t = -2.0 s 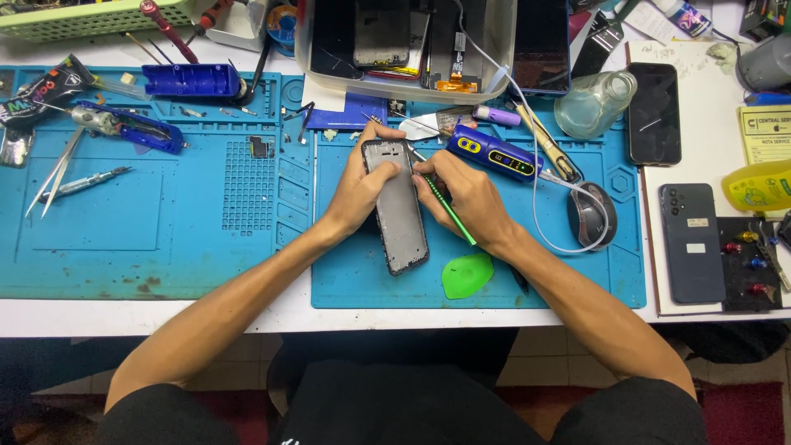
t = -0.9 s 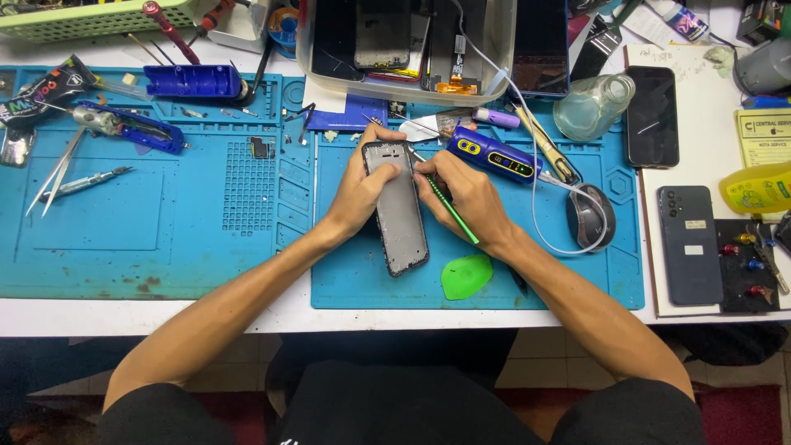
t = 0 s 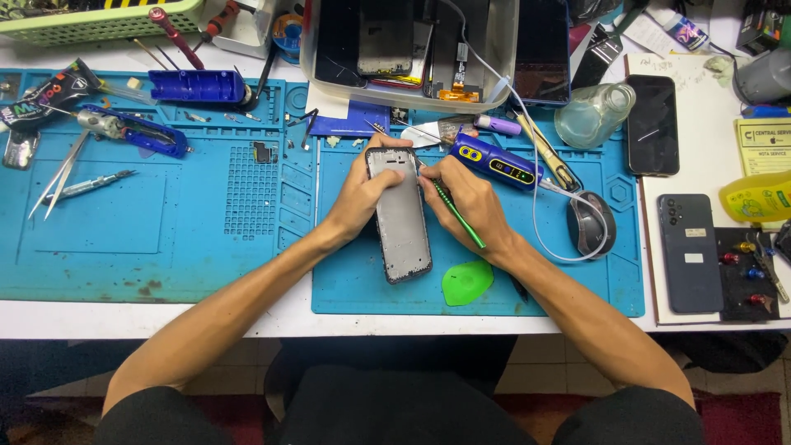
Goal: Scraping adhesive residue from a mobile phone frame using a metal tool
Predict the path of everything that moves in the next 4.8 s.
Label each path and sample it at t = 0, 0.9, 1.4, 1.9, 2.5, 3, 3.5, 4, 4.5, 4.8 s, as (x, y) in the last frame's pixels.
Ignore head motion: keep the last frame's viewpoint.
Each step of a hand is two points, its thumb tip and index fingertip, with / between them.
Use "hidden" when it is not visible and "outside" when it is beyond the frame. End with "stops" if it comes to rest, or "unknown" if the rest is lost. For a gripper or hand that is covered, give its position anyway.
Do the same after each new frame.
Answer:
silver mobile phone frame: (399, 215) (396, 213) (396, 214) (392, 214) (385, 212) (393, 213) (396, 214) (390, 214) (381, 215) (380, 215)
left hand: (397, 173)/(410, 145) (395, 171)/(410, 142) (397, 170)/(410, 141) (395, 172)/(412, 145) (404, 173)/(420, 144) (406, 176)/(425, 148) (408, 178)/(425, 147) (411, 183)/(427, 155) (408, 184)/(418, 148) (407, 183)/(416, 149)
right hand: (421, 179)/(421, 176) (419, 180)/(419, 176) (422, 179)/(420, 176) (423, 180)/(421, 179) (425, 178)/(424, 180) (438, 170)/(438, 164) (431, 177)/(432, 172) (428, 178)/(426, 180) stops

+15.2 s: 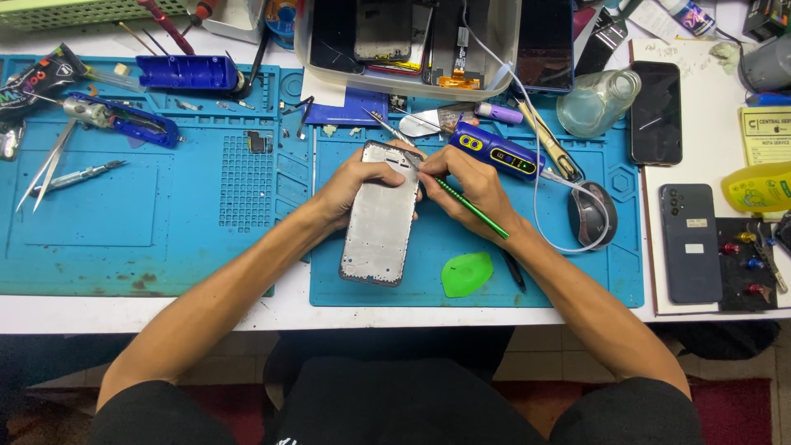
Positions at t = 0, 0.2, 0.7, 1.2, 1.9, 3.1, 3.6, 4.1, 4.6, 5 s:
left hand: (412, 180)/(414, 152) (417, 175)/(417, 147) (416, 174)/(418, 145) (414, 179)/(422, 147) (404, 184)/(427, 159) (401, 176)/(428, 160) (405, 179)/(429, 166) (408, 185)/(429, 171) (388, 166)/(416, 156) (408, 149)/(442, 173)
right hand: (421, 172)/(422, 174) (424, 172)/(429, 174) (428, 169)/(435, 172) (425, 172)/(429, 175) (417, 169)/(423, 159) (431, 164)/(437, 170) (429, 171)/(443, 185) (434, 167)/(441, 180) (434, 163)/(441, 176) (422, 167)/(425, 168)

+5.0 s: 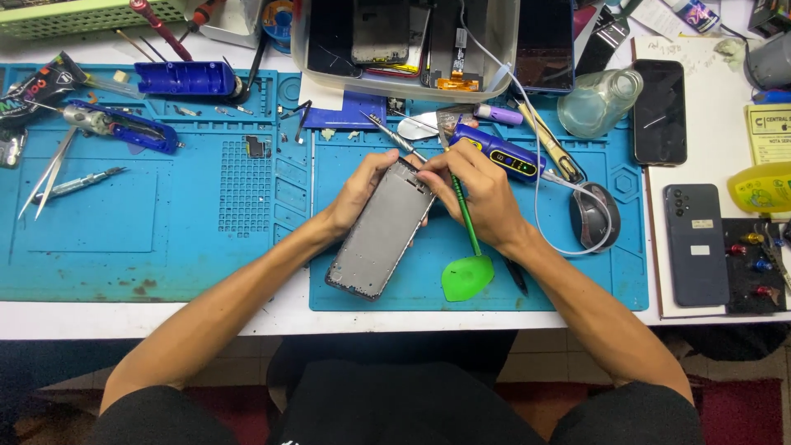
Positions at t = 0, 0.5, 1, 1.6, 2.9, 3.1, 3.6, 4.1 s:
silver mobile phone frame: (381, 229) (379, 227) (379, 223) (382, 205) (375, 188) stops
left hand: (405, 153)/(440, 175) (404, 147)/(435, 181) (404, 147)/(434, 178) (376, 127)/(429, 155) (343, 112)/(408, 131) (352, 117)/(405, 134) (412, 157)/(400, 137) (388, 134)/(396, 136)

